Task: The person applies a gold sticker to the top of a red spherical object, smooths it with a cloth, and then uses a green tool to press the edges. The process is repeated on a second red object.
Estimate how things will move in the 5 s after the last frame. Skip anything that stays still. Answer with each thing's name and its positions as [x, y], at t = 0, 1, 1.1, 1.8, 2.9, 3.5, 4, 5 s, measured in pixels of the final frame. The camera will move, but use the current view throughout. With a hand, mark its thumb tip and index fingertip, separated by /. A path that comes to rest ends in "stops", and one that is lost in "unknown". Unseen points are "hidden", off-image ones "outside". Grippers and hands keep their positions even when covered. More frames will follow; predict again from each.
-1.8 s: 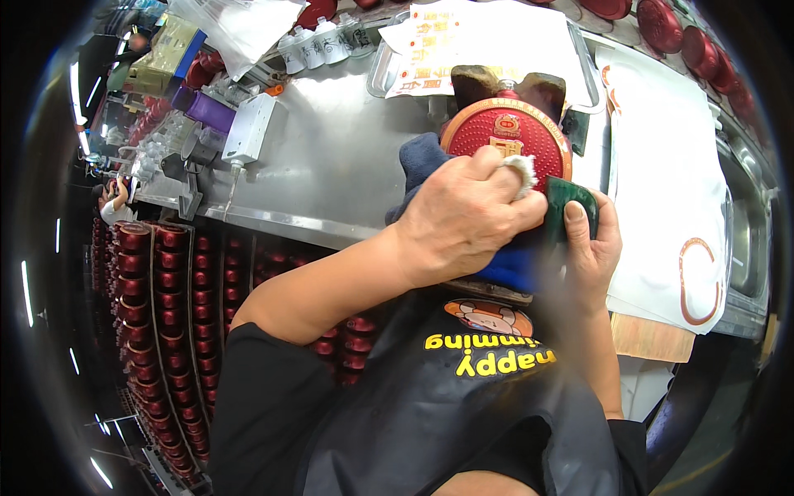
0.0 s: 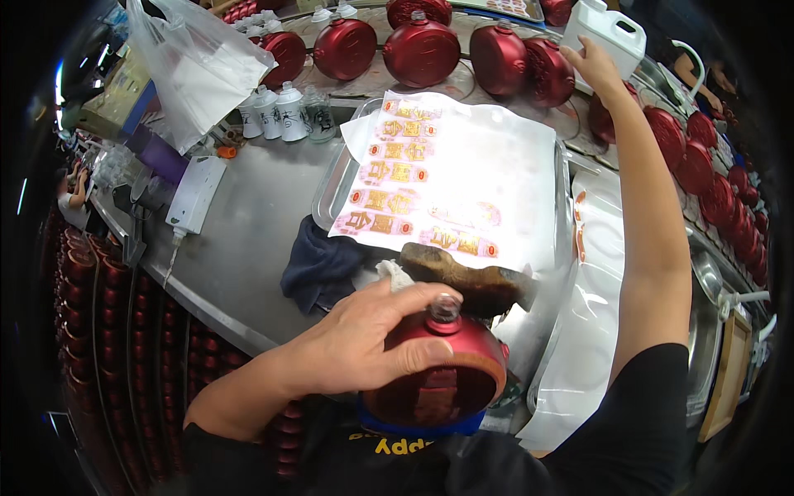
round red bottle: [434, 366] [186, 423] [189, 427] [245, 479] [291, 471] hidden hidden hidden
round red bottle: [610, 114] [670, 150] [672, 160] [639, 272] [678, 276] [505, 356] [452, 351] [455, 351]
left hand: [445, 350]/[447, 298] [159, 412]/[159, 415] [161, 414]/[160, 418] [233, 481]/[234, 486] [285, 472]/[289, 475] [295, 395]/[281, 373] [434, 346]/[436, 275] [424, 361]/[421, 282]
right hand: [558, 46]/[577, 36] [647, 127]/[642, 120] [634, 144]/[629, 135] [490, 181]/[492, 168] [515, 40]/[518, 38] [632, 308]/[635, 293] [562, 309]/[567, 275] [554, 170]/[543, 164]

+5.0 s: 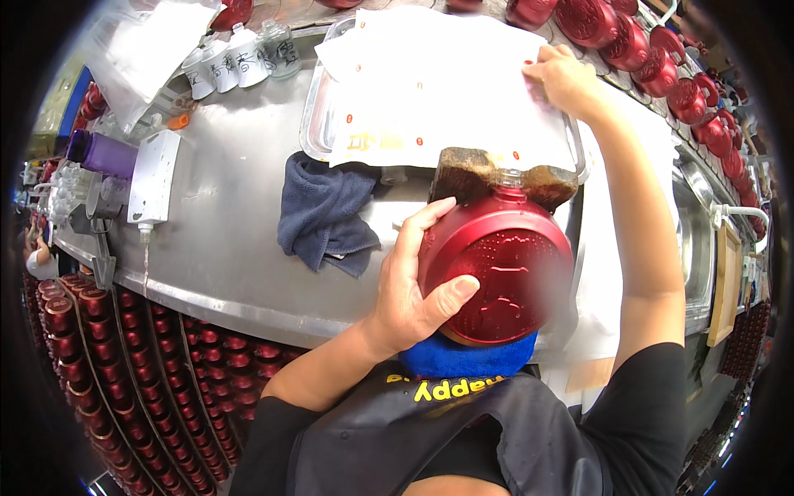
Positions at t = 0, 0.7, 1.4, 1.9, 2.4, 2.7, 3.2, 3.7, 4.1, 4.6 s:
green plastic scraper: hidden hidden hidden [549, 310] [549, 310] [549, 310] [549, 310] [546, 289] [543, 271] [539, 246]
gold character sticker: hidden hidden [634, 177] [558, 299] [501, 288] stops
left hand: [479, 285]/[447, 199] [473, 272]/[445, 195] [471, 245]/[453, 189] [466, 238]/[444, 173] [491, 300]/[423, 212] [487, 299]/[426, 212] [486, 301]/[424, 214] [480, 283]/[431, 209] [504, 233]/[454, 185] [467, 253]/[436, 177]
right hand: [546, 78]/[531, 73] [546, 58]/[560, 61] [636, 166]/[641, 166] [583, 293]/[600, 282] [518, 244]/[540, 241] [517, 243]/[533, 239] [515, 244]/[533, 239] [557, 215]/[568, 188] [529, 242]/[543, 202] [543, 273]/[543, 255]

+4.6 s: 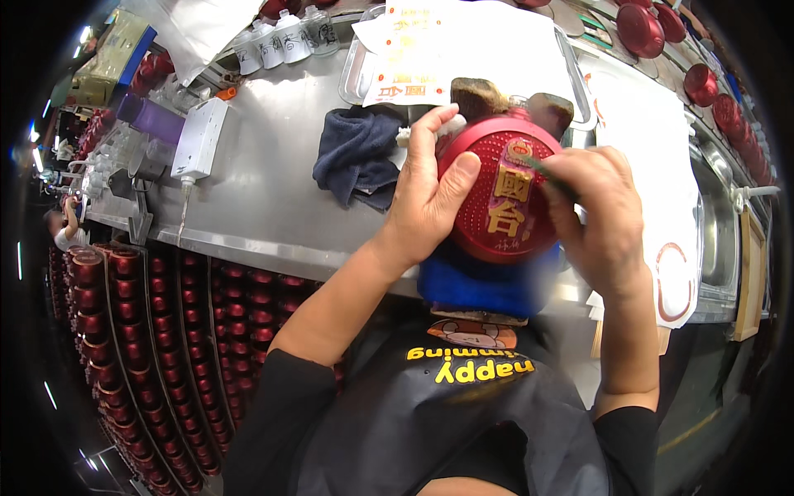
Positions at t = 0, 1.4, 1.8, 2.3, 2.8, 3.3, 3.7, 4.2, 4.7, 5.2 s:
green plastic scraper: [553, 180] [502, 269] [577, 254] stops
curved orange-gold sticker strip: [674, 281] [674, 281] [674, 281] [681, 279] [687, 277] [686, 269] [663, 203] [665, 235] [700, 244] [705, 291]
left hand: [480, 165]/[454, 112] [479, 267]/[454, 182] [460, 272]/[490, 269] [453, 268]/[481, 266] [454, 261]/[484, 264] [462, 259]/[491, 267] [460, 259]/[495, 257] [458, 266]/[491, 264] [646, 302]/[653, 243] [665, 287]/[661, 289]
right hand: [556, 192]/[551, 166] [528, 268]/[526, 261] [667, 303]/[666, 275] [655, 301]/[651, 282] [642, 279]/[639, 265] [653, 290]/[644, 271] [657, 221]/[650, 201] [667, 190]/[663, 182] [709, 200]/[712, 202] [742, 248]/[742, 247]

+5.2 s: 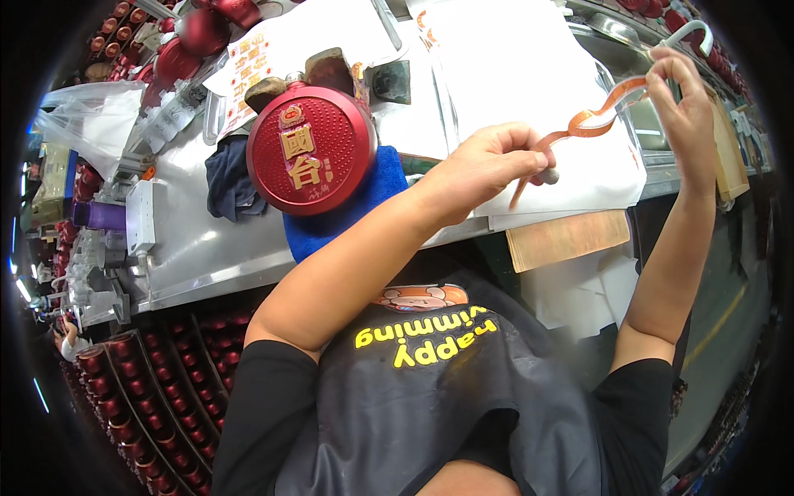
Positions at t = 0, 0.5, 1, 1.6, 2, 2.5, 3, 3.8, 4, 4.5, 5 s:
curved orange-gold sticker strip: [583, 125] [526, 156] [512, 106] [346, 129] [301, 113] [270, 104] [272, 103] [288, 98] [283, 100] [288, 101] [290, 99]
left hand: [548, 156]/[554, 163] [491, 149]/[511, 148] [353, 146]/[353, 130] [364, 160]/[355, 153] [314, 149]/[304, 151] [266, 109]/[259, 119] [266, 100]/[264, 110] [289, 105]/[274, 114] stops
right hand: [653, 77]/[654, 77] [535, 149]/[525, 157] [526, 80]/[535, 80] [422, 158]/[423, 138] [379, 135]/[401, 134] [333, 93]/[348, 87] [330, 92]/[345, 87] [341, 89]/[341, 75] [341, 126]/[320, 92] stops

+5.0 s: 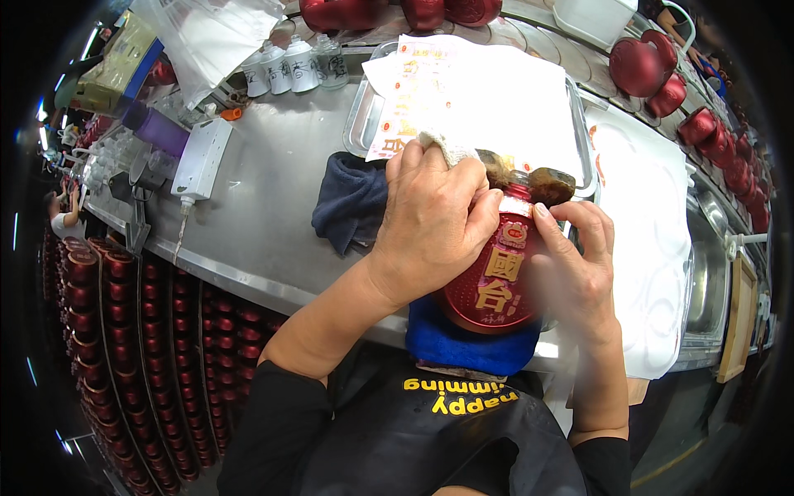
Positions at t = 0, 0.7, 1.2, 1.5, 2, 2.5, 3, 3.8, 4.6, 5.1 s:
green plastic scraper: hidden [615, 243] [572, 252] [569, 254] [570, 257] hidden hidden hidden hidden hidden
left hand: [491, 199]/[473, 194] [478, 224]/[454, 175] [503, 225]/[472, 179] [505, 232]/[484, 180] [509, 232]/[496, 180] [506, 233]/[483, 181] [509, 234]/[484, 185] [506, 230]/[488, 179] [484, 320]/[507, 268] [513, 311]/[527, 243]
right hand: [530, 253]/[537, 209] [596, 245]/[608, 192] [575, 233]/[568, 210] [572, 234]/[565, 211] [568, 240]/[561, 215] [582, 269]/[565, 228] [558, 277]/[528, 235] [558, 278]/[527, 244] [581, 284]/[567, 253] [596, 301]/[585, 273]

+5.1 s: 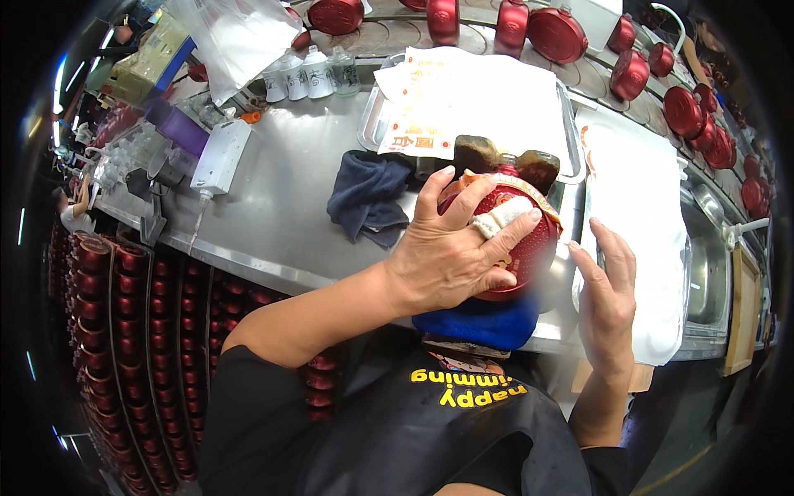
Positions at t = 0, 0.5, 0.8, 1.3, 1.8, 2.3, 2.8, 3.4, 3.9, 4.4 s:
curved orange-gold sticker strip: [512, 182] [512, 182] [512, 182] [504, 182] [503, 182] [502, 183] [499, 182] [485, 185] [464, 197] [461, 206]
left hand: [512, 282]/[522, 220] [510, 290]/[522, 231] [492, 325]/[508, 277] [485, 177]/[463, 175] [481, 179]/[461, 184] [478, 179]/[460, 183] [476, 175]/[458, 182] [460, 203]/[442, 215] [448, 238]/[435, 238] [456, 264]/[448, 263]
right hand: [591, 275]/[577, 246] [601, 279]/[594, 245] [560, 257]/[563, 225] [555, 219]/[530, 182] [556, 225]/[526, 189] [562, 229]/[530, 191] [547, 227]/[522, 182] [537, 222]/[520, 180] [527, 221]/[500, 178] [531, 220]/[502, 179]

